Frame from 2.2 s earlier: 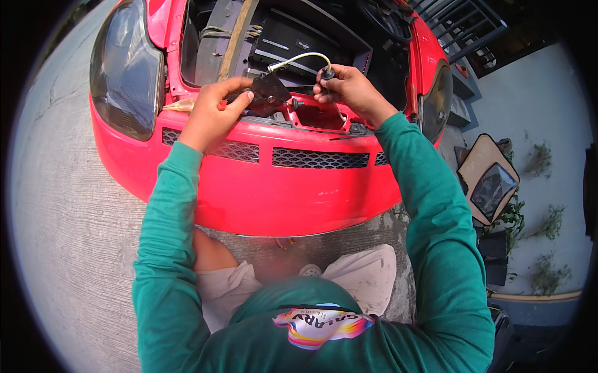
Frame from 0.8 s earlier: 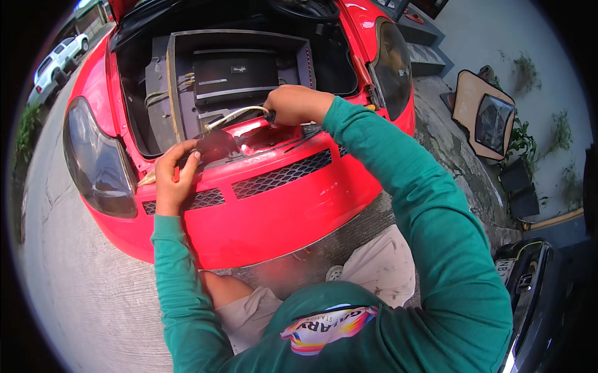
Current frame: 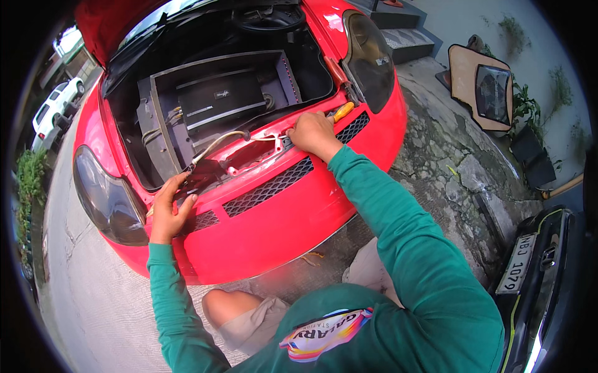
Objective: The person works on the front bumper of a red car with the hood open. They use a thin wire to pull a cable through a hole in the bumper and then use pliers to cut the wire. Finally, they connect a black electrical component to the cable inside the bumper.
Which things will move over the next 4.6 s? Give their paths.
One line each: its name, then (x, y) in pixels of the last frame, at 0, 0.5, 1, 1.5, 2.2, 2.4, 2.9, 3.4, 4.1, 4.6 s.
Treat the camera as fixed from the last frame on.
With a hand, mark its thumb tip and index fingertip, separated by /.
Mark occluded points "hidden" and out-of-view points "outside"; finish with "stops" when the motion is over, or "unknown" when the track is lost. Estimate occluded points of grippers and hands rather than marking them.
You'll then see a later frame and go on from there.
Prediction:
black latch assembly with white lead and connector: (204, 174) (221, 162) (226, 172) hidden hidden hidden hidden hidden hidden hidden
thin white cable with metal tip: (269, 139) (261, 144) (263, 141) (270, 140) (274, 139) (277, 140) stops
left hand: (193, 198)/(187, 175) (225, 155)/(226, 123) (244, 147)/(244, 138) (257, 144)/(246, 138) (258, 142)/(249, 138) (261, 143)/(253, 139) (260, 142)/(252, 139) (268, 143)/(257, 139) (262, 146)/(250, 143) (261, 145)/(250, 144)

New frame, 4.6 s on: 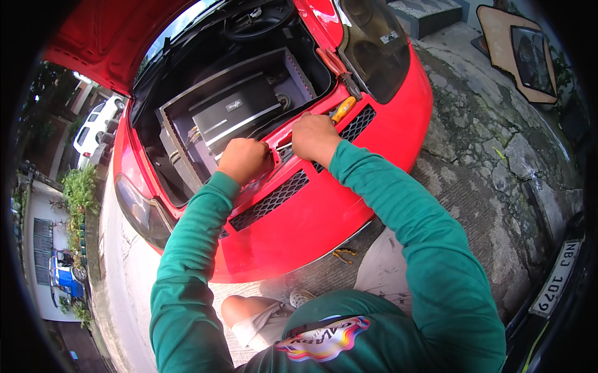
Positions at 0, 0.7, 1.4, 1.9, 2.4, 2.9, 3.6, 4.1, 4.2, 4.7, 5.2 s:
thin white cable with metal tip: (283, 146) (288, 145) (287, 140) (287, 138) (289, 140) (290, 136) (293, 128) (294, 129) (293, 129) (291, 133) (290, 139)
left hand: (267, 156)/(257, 156) (268, 155)/(258, 157) (265, 158)/(262, 160) (266, 156)/(262, 151) (267, 156)/(259, 162) (265, 155)/(252, 162) (265, 161)/(252, 152) (283, 157)/(281, 157) (279, 153)/(280, 155) (272, 158)/(277, 158) (265, 163)/(257, 159)
right hand: (301, 140)/(304, 135) (309, 138)/(308, 135) (305, 125)/(306, 121) (301, 123)/(298, 119) (299, 126)/(299, 119) (300, 123)/(304, 115) (300, 105)/(310, 108) (301, 107)/(310, 109) (300, 107)/(309, 109) (298, 109)/(302, 108) (301, 126)/(307, 122)

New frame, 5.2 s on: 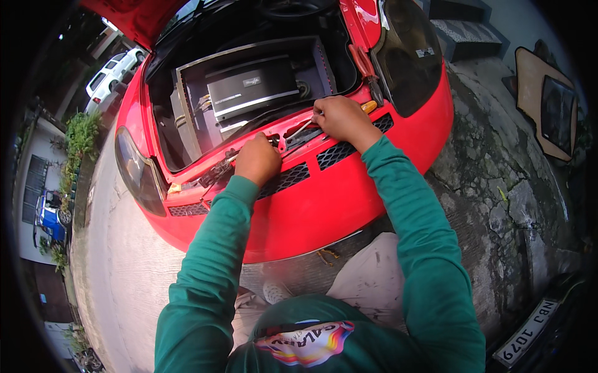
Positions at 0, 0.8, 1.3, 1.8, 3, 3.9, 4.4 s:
black latch assembly with white lead and connector: (218, 173) (226, 171) (221, 172) (244, 164) (243, 160) (235, 176) (229, 179)
left hand: (269, 147)/(263, 141) (287, 139)/(278, 129) (283, 138)/(275, 129) (276, 137)/(270, 141) (270, 128)/(274, 138) (272, 142)/(275, 139) (269, 141)/(270, 141)
right hand: (315, 118)/(322, 116) (321, 115)/(327, 113) (319, 118)/(324, 116) (320, 118)/(326, 116) (339, 161)/(337, 154) (329, 263)/(332, 255) (325, 258)/(328, 250)

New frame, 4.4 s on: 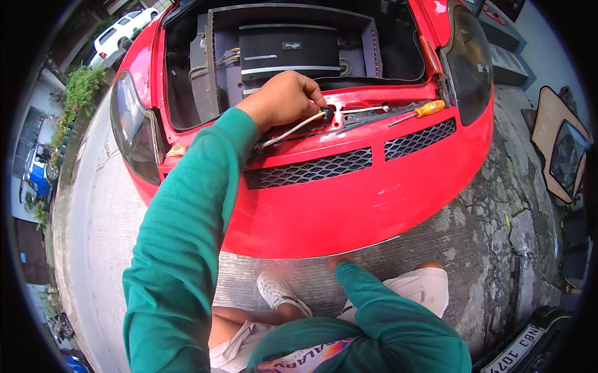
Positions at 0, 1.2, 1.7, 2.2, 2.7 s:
black latch assembly with white lead and connector: (255, 149) (267, 142) (267, 142) (261, 139) (257, 142)
yellow and black long-nose pliers: hidden (372, 90) (369, 111) (367, 130) (344, 151)
left hand: (319, 112)/(319, 112) (322, 122)/(332, 104) (315, 119)/(329, 93) (314, 112)/(330, 96) (319, 102)/(329, 103)
right hand: (327, 254)/(330, 245) (420, 106)/(405, 90) (409, 141)/(402, 122) (393, 159)/(394, 150) (343, 184)/(343, 180)

